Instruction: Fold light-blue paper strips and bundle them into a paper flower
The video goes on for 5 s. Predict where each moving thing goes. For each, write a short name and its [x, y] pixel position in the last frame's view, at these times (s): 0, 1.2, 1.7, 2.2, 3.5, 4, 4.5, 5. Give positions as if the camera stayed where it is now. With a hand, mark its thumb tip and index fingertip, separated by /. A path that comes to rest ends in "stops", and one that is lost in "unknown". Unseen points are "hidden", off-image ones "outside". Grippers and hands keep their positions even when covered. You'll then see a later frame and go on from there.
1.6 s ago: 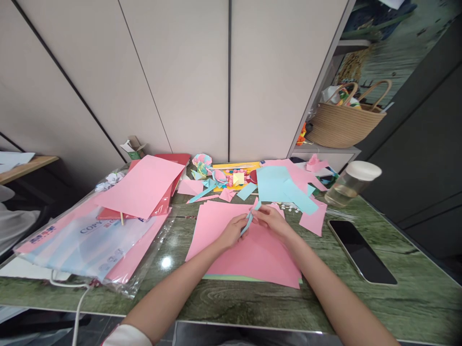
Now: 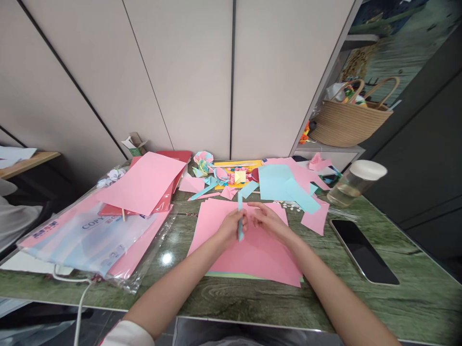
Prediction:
bundle of folded blue and pink paper strips: [240, 216] [249, 224] [253, 225] [253, 228] [243, 209] [244, 210] stops
left hand: [244, 211]/[245, 215] [255, 220]/[256, 228] [261, 225]/[259, 233] [262, 230]/[258, 239] unknown
right hand: [252, 215]/[248, 206] [256, 207]/[250, 213] [267, 201]/[254, 201] [214, 194]/[215, 194] [253, 205]/[256, 201] [252, 205]/[258, 200] [252, 205]/[256, 199] [252, 206]/[254, 198]

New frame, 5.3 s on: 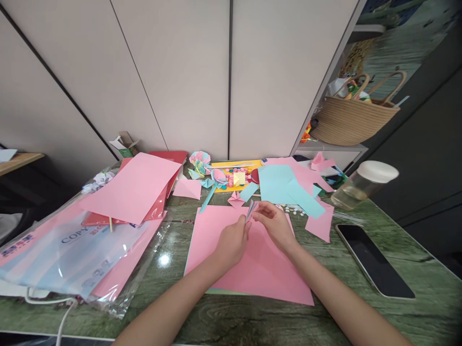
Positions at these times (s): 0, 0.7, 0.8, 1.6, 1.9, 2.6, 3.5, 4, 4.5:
bundle of folded blue and pink paper strips: [248, 219] [251, 221] [253, 223] [251, 229] [231, 211] [223, 201] [246, 218] [249, 227] [252, 227]
left hand: [249, 224]/[248, 233] [252, 226]/[256, 233] [257, 229]/[259, 238] [256, 228]/[256, 238] [234, 205]/[239, 214] [220, 204]/[217, 218] [247, 220]/[252, 222] [249, 220]/[254, 230] [252, 219]/[258, 230]
right hand: [254, 214]/[256, 206] [257, 218]/[260, 216] [260, 220]/[257, 215] [257, 216]/[257, 218] [246, 198]/[237, 204] [229, 192]/[222, 189] [253, 230]/[245, 222] [253, 229]/[254, 226] [255, 227]/[263, 224]

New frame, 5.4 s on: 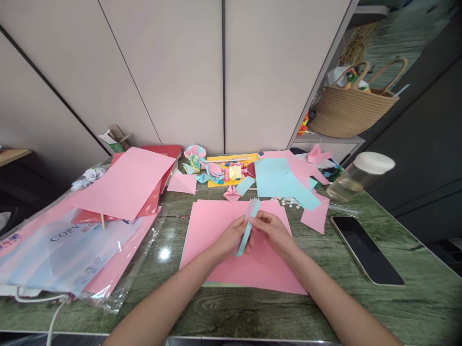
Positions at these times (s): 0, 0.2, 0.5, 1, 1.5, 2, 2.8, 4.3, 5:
bundle of folded blue and pink paper strips: [248, 226] [249, 226] [250, 228] [251, 230] [252, 229] [256, 226] [259, 226] [261, 238] [256, 225]
left hand: [253, 219]/[256, 226] [253, 221]/[257, 228] [255, 223]/[262, 232] [254, 223]/[263, 235] [255, 226]/[262, 237] [259, 226]/[261, 238] [254, 219]/[264, 237] [256, 236]/[266, 249] [261, 234]/[270, 239]
right hand: [253, 219]/[258, 224] [253, 219]/[259, 225] [252, 219]/[247, 217] [254, 218]/[245, 215] [254, 222]/[258, 233] [256, 218]/[257, 225] [262, 220]/[259, 224] [264, 238]/[262, 240] [251, 232]/[252, 234]

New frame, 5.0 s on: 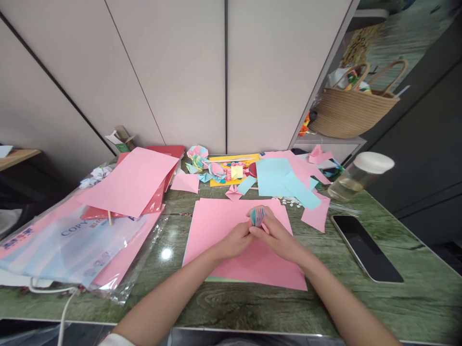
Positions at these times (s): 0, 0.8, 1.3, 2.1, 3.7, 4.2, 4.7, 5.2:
bundle of folded blue and pink paper strips: [257, 221] [257, 221] [261, 232] [257, 228] stops
left hand: [262, 230]/[270, 235] [261, 229]/[260, 239] [268, 248]/[259, 258] [259, 223]/[260, 232] [259, 222]/[257, 235] stops
right hand: [252, 228]/[253, 230] [252, 226]/[254, 227] [261, 239]/[260, 239] [258, 219]/[252, 219] [258, 217]/[252, 222] [259, 213]/[251, 215] [273, 205]/[260, 194] [280, 201]/[263, 193]

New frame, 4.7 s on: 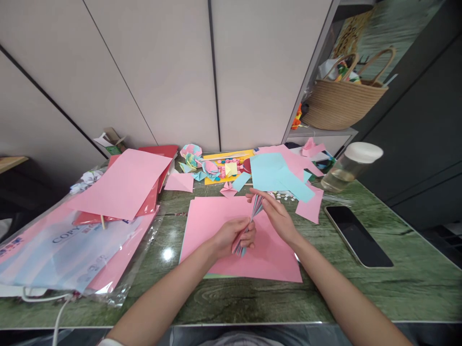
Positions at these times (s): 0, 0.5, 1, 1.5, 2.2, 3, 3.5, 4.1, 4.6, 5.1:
bundle of folded blue and pink paper strips: [250, 221] [251, 220] [250, 220] [251, 224] [253, 224] [250, 220] [249, 220] [237, 208] stops
left hand: [251, 219]/[251, 230] [251, 219]/[249, 230] [250, 220]/[248, 228] [252, 224]/[248, 232] [253, 219]/[261, 232] [252, 219]/[251, 232] [251, 220]/[248, 233] [239, 209]/[240, 216] stops
right hand: [264, 200]/[252, 190] [271, 195]/[255, 189] [270, 196]/[253, 189] [252, 224]/[250, 219] [255, 222]/[257, 223] [253, 219]/[245, 215] [252, 221]/[247, 219] [306, 190]/[310, 185] [332, 197]/[331, 194] [330, 196]/[330, 196]

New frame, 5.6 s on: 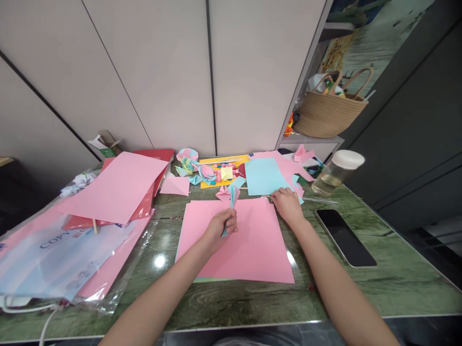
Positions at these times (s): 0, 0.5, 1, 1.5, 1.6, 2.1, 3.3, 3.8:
bundle of folded blue and pink paper strips: [231, 210] [231, 210] [240, 213] [239, 213] [239, 214] stops
thin white zip tie: hidden [275, 198] [275, 190] [288, 201] [280, 201] [271, 193] [273, 197] [279, 196]
pink paper offcut: [297, 194] [297, 194] [297, 194] [294, 216] [294, 217] [294, 215] [328, 216] [328, 216]
left hand: [234, 213]/[234, 217] [235, 213]/[235, 217] [241, 215]/[240, 226] stops
right hand: [273, 198]/[274, 199] [276, 194]/[276, 197] [281, 191]/[278, 197] [290, 205]/[288, 207] [285, 204]/[282, 205] [276, 195]/[272, 198] [281, 196]/[276, 191] [281, 197]/[278, 193]

